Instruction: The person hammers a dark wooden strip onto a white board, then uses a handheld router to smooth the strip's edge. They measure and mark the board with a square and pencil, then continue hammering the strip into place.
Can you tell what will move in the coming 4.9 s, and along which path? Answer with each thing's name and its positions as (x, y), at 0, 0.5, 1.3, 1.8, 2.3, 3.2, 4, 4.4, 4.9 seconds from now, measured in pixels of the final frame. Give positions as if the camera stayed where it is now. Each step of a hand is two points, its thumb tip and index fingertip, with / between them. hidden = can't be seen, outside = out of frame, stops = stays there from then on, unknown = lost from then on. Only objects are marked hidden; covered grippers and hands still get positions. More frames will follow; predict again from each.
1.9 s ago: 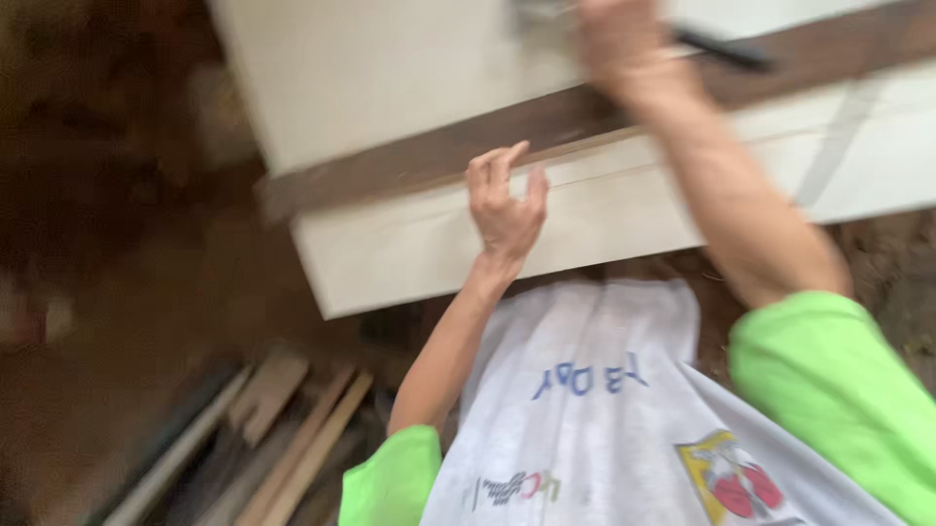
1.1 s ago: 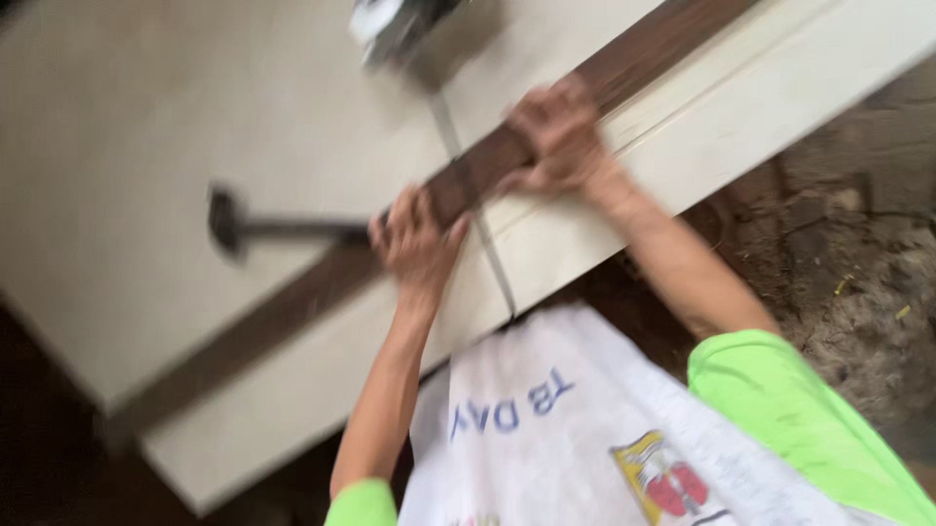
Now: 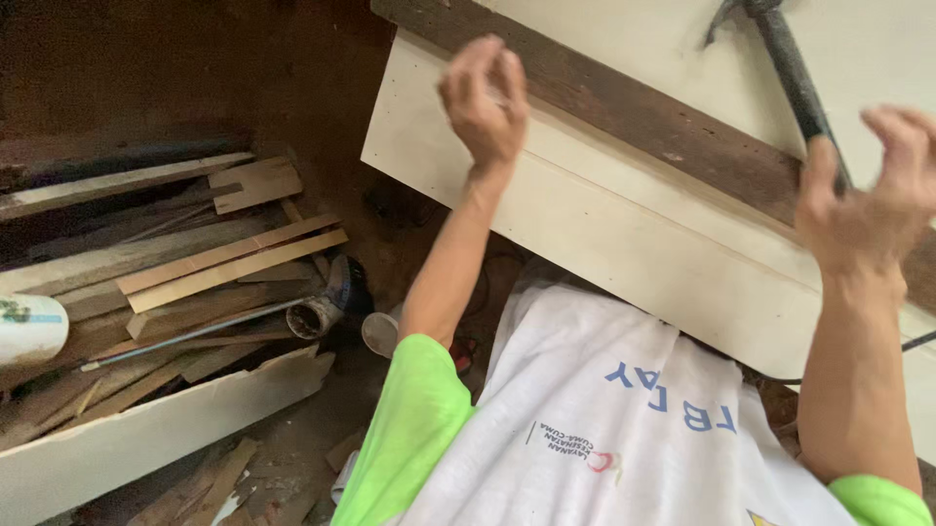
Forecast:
dark wooden strip: (673, 134) (608, 140) (613, 154) (607, 151) (609, 146) outside outside outside (758, 178)
black claw hammer: (790, 70) (790, 70) (790, 70) (790, 70) (790, 70) outside outside outside (899, 254)
left hand: (511, 57)/(496, 43) (401, 11)/(393, 11) (400, 22)/(396, 26) (398, 22)/(394, 24) (403, 20)/(397, 23) (851, 249)/(881, 249) outside outside (750, 145)/(747, 137)
right hand: (848, 173)/(872, 142) (645, 154)/(701, 105) (636, 190)/(691, 148) (634, 189)/(689, 146) (634, 189)/(687, 140) outside outside outside (891, 276)/(900, 268)

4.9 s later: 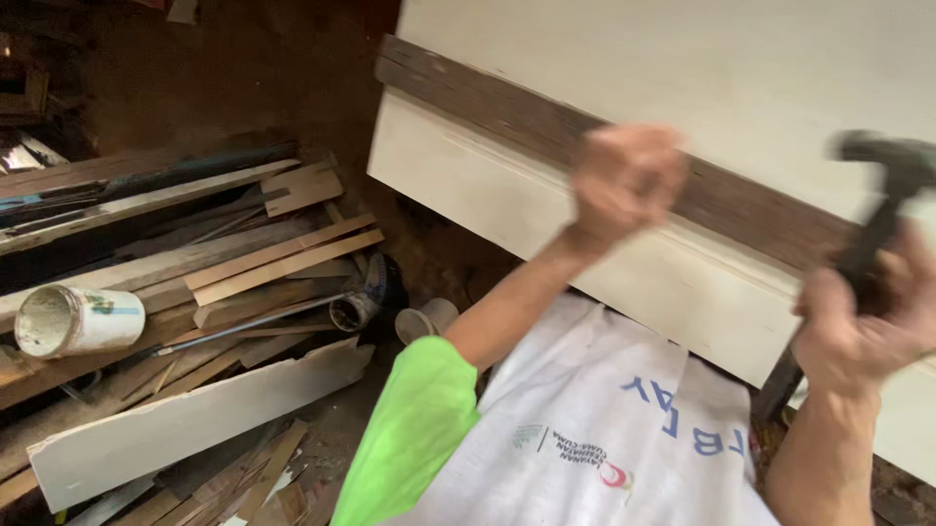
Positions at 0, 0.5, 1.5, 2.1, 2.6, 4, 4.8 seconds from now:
dark wooden strip: (687, 190) (571, 141) (575, 142) (575, 138) (571, 132) (602, 137) outside
black claw hammer: (856, 263) (544, 201) (572, 156) (575, 159) (544, 180) (441, 68) outside
left hand: (679, 157)/(674, 150) (391, 60)/(395, 61) (389, 61)/(396, 60) (392, 59)/(398, 61) (394, 55)/(408, 64) (412, 44)/(417, 46) outside
right hand: (849, 285)/(858, 277) (543, 201)/(524, 180) (566, 150)/(576, 129) (561, 158)/(571, 139) (535, 181)/(531, 151) (433, 74)/(424, 48) outside

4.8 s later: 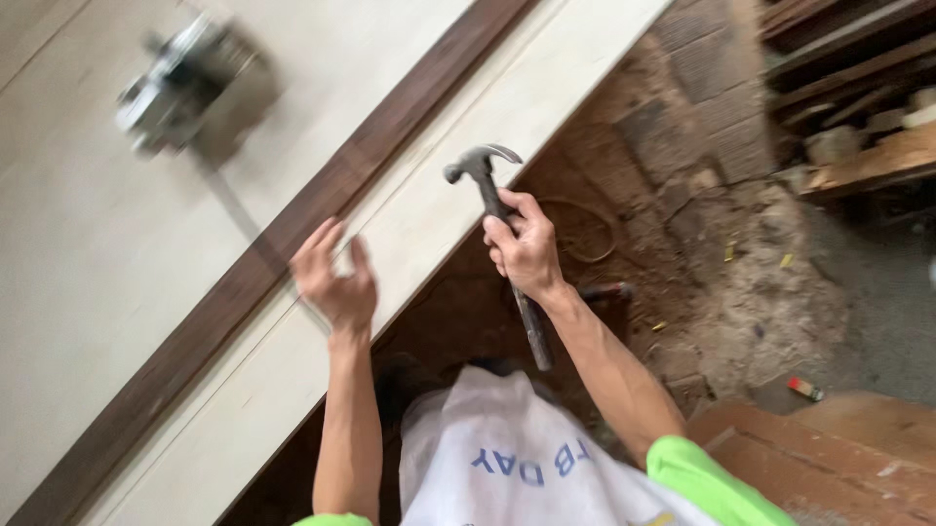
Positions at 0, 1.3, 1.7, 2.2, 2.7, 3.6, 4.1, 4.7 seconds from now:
dark wooden strip: (300, 222) outside outside outside outside stops
black claw hammer: (505, 241) outside outside outside stops
left hand: (354, 240)/(340, 230) outside outside outside outside outside outside outside
right hand: (490, 223)/(494, 197) outside outside outside outside outside outside outside

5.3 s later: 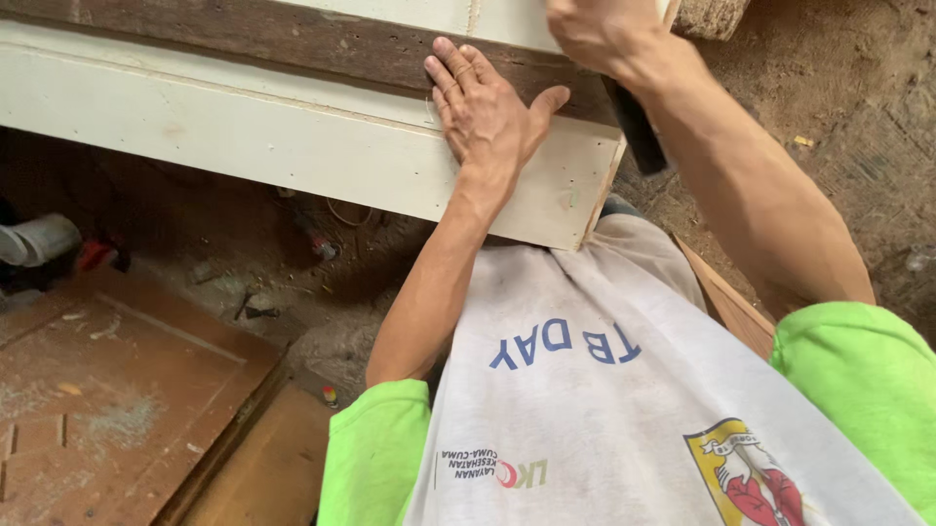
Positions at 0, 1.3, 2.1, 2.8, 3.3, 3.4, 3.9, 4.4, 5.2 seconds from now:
dark wooden strip: (351, 48) (315, 54) (369, 97) (381, 86) (390, 78) (393, 73) (431, 52) (397, 11) outside
black claw hammer: hidden (670, 65) (684, 12) (680, 54) (707, 138) (699, 160) (652, 179) (607, 153) (231, 175)
left hand: (561, 92)/(455, 45) (405, 23)/(318, 16) (373, 43)/(312, 24) unknown

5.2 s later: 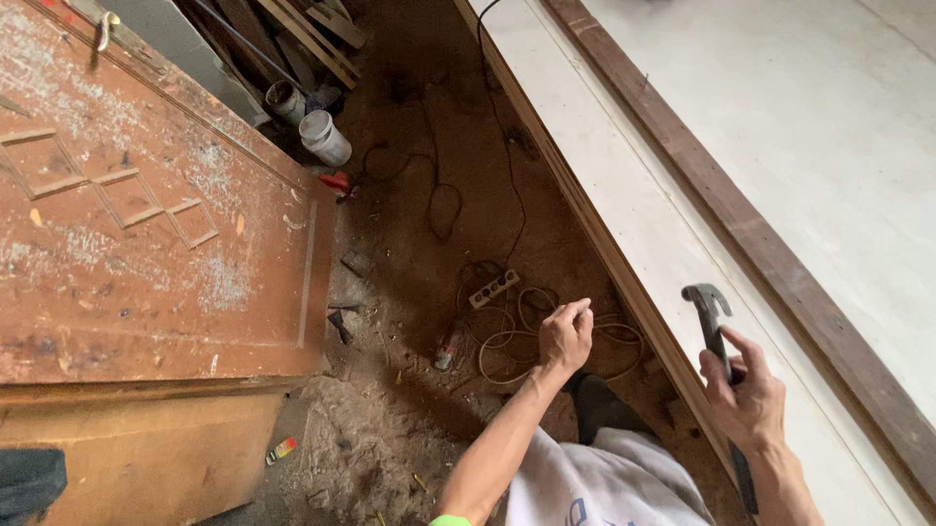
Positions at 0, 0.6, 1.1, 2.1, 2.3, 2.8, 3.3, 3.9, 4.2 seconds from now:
black claw hammer: (724, 380) (735, 77) hidden hidden (756, 70) (756, 70) (756, 70) hidden hidden
silver handheld router: hidden outside outside outside outside outside (725, 43) (862, 312) (925, 380)
left hand: (587, 308)/(586, 297) (523, 97)/(525, 94) outside outside outside outside (754, 16)/outside (907, 370)/outside outside
right hand: (708, 359)/(725, 329) (730, 94)/(741, 77) (693, 91)/(703, 88) (650, 6)/outside outside outside (680, 67)/(745, 34) (885, 295)/(857, 263) outside/(897, 336)

